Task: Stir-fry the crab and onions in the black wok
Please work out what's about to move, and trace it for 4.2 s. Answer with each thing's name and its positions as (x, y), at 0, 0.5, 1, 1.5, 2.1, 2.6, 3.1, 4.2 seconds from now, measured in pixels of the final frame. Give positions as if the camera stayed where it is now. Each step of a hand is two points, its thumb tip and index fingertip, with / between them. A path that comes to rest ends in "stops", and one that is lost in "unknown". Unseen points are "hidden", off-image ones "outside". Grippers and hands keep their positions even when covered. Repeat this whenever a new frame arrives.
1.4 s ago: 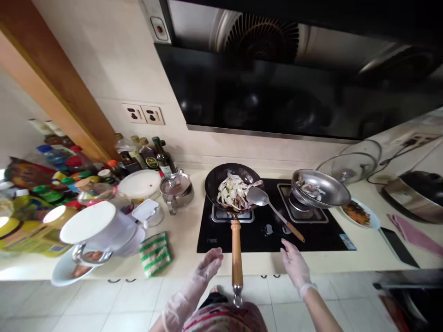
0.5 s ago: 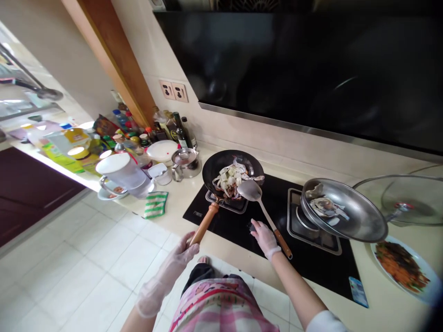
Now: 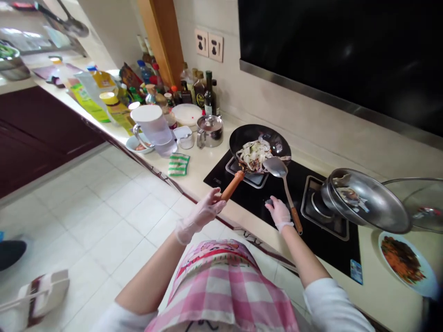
metal spatula with wooden handle: (287, 193) (287, 193) (287, 193) (289, 193) (297, 193) (291, 193) (288, 184) hidden
left hand: (230, 200)/(223, 189) (219, 215)/(218, 196) (220, 219)/(221, 201) (232, 198)/(230, 193) (229, 193)/(228, 187) (230, 192)/(229, 188) (224, 195)/(223, 190) (230, 191)/(225, 192)
right hand: (268, 204)/(270, 197) (271, 202)/(278, 198) (271, 202)/(279, 198) (301, 227)/(304, 218) (290, 230)/(289, 231) (278, 228)/(279, 230) (283, 217)/(282, 220) unknown

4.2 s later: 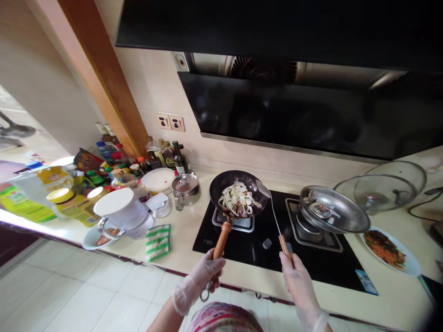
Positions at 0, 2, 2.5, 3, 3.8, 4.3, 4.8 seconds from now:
left hand: (227, 256)/(222, 256) (214, 253)/(213, 250) (213, 253)/(212, 250) (212, 253)/(211, 251) (211, 254)/(210, 252) (212, 259)/(209, 255) (216, 265)/(210, 256)

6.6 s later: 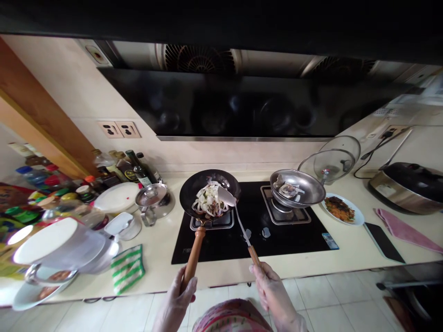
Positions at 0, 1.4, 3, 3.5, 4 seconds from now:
metal spatula with wooden handle: (242, 226) (240, 228) (240, 224) (240, 224) (249, 219)
right hand: (253, 263)/(254, 275) (252, 265)/(253, 278) (251, 263)/(250, 270) (251, 263)/(250, 270) (262, 254)/(264, 255)

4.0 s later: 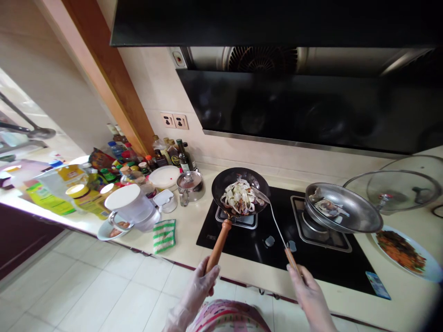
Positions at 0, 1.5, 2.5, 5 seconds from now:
metal spatula with wooden handle: (277, 226) (285, 220) (279, 227) hidden
left hand: (219, 263)/(214, 255) (234, 248)/(227, 254) (234, 252)/(229, 255) (234, 260)/(230, 268)
right hand: (288, 267)/(288, 268) (303, 266)/(300, 261) (294, 271)/(293, 267) unknown

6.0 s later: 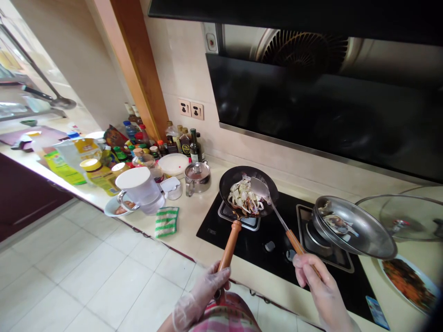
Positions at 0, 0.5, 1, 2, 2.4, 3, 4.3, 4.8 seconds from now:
metal spatula with wooden handle: (280, 219) (274, 225) (274, 226) (297, 221) (297, 204) (282, 173) (278, 187) (286, 194)
left hand: (230, 267)/(228, 272) (230, 268)/(229, 272) (229, 268)/(229, 273) (230, 267)/(228, 273) (209, 255)/(205, 268) (200, 246)/(198, 253) (202, 244)/(197, 259) (204, 248)/(205, 266)
right hand: (303, 264)/(298, 266) (298, 253)/(293, 259) (297, 244)/(292, 253) (316, 250)/(315, 253) (314, 221)/(310, 220) (296, 161)/(292, 164) (301, 186)/(301, 185) unknown

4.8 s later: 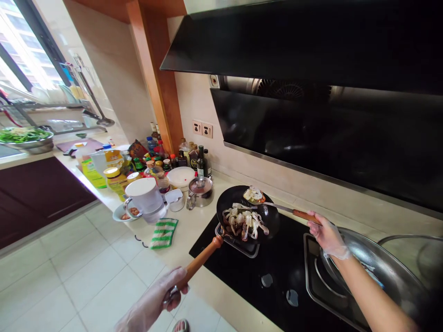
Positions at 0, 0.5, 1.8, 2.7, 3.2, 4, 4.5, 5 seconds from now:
metal spatula with wooden handle: (286, 220) (295, 232) (268, 262) (265, 262) (275, 264) (262, 253) (261, 250) (264, 248)
left hand: (187, 269)/(187, 290) (218, 271)/(220, 285) (212, 285)/(215, 294) (211, 283)/(215, 292) (210, 283)/(214, 293) (210, 283)/(213, 293) (208, 287)/(211, 295) (208, 286)/(211, 293)

